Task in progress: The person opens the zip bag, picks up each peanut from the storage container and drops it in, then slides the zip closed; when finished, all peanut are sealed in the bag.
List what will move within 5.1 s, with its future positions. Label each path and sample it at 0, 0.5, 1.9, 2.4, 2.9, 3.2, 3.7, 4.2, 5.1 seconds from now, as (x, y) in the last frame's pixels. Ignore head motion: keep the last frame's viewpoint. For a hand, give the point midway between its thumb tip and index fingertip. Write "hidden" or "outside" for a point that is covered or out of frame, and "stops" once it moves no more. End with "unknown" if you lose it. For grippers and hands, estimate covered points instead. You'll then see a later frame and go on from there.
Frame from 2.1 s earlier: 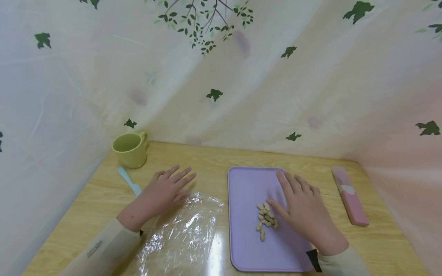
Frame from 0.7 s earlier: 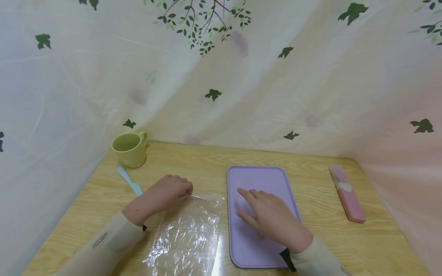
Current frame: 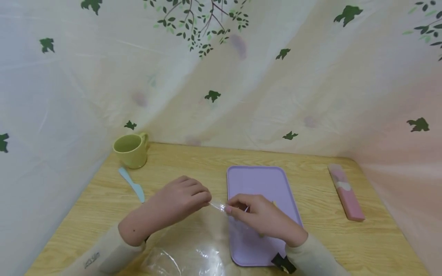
clear plastic zip bag: (190, 242) (195, 241) (202, 246) (201, 246) (201, 246) (201, 245) (202, 244) (210, 240) (208, 225)
left hand: (208, 201) (215, 204) (218, 206) (218, 207) (220, 210) (220, 210) (221, 213) (219, 217) (209, 206)
right hand: (226, 210) (229, 214) (228, 217) (227, 216) (226, 215) (227, 214) (229, 207) (237, 197) (247, 191)

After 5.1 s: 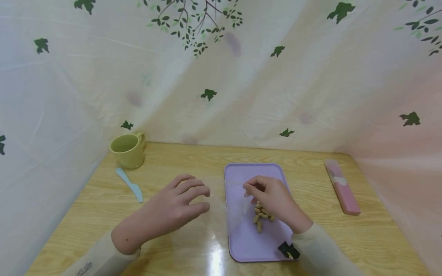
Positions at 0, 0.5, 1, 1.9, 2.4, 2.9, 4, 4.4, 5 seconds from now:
clear plastic zip bag: (206, 222) (206, 211) (202, 207) (200, 207) (199, 207) (198, 207) (198, 210) (198, 209) (194, 200)
left hand: (206, 204) (214, 192) (210, 185) (209, 184) (208, 184) (207, 187) (218, 197) (212, 194) (215, 184)
right hand: (244, 188) (237, 190) (228, 202) (227, 206) (227, 206) (229, 206) (225, 208) (229, 206) (241, 201)

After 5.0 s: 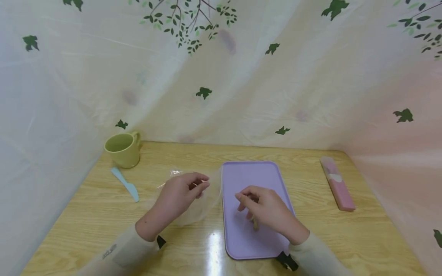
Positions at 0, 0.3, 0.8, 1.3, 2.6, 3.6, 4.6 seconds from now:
peanut in shell: (269, 199) (269, 199) (269, 199) (269, 199) (268, 196) (242, 187) hidden
right hand: (237, 199) (253, 198) (270, 199) (277, 199) (270, 200) (243, 191) (234, 195)

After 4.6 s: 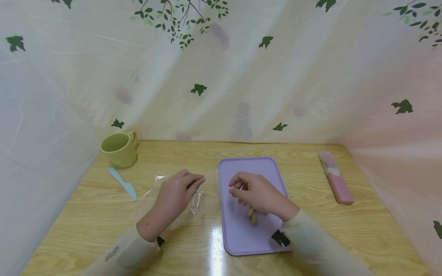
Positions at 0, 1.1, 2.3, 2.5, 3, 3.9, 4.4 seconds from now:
peanut in shell: (257, 192) (257, 192) (255, 194) (257, 187) (247, 180) (220, 192) hidden
right hand: (231, 190) (263, 193) (257, 197) (259, 192) (249, 185) (222, 197) (224, 195)

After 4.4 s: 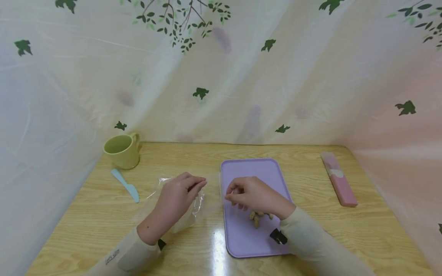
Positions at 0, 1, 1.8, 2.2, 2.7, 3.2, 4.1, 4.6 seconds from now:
peanut in shell: (252, 197) (252, 197) (250, 197) (249, 197) (248, 188) (237, 190) hidden hidden
right hand: (227, 198) (254, 192) (252, 197) (252, 197) (251, 191) (238, 192) (224, 194) (241, 190)

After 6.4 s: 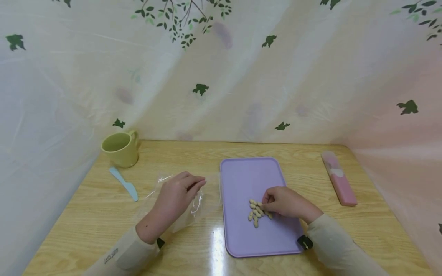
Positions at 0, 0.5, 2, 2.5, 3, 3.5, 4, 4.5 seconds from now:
right hand: (264, 209) (260, 201) (226, 197) (237, 193) (256, 187) (258, 197) (257, 202) (256, 204)

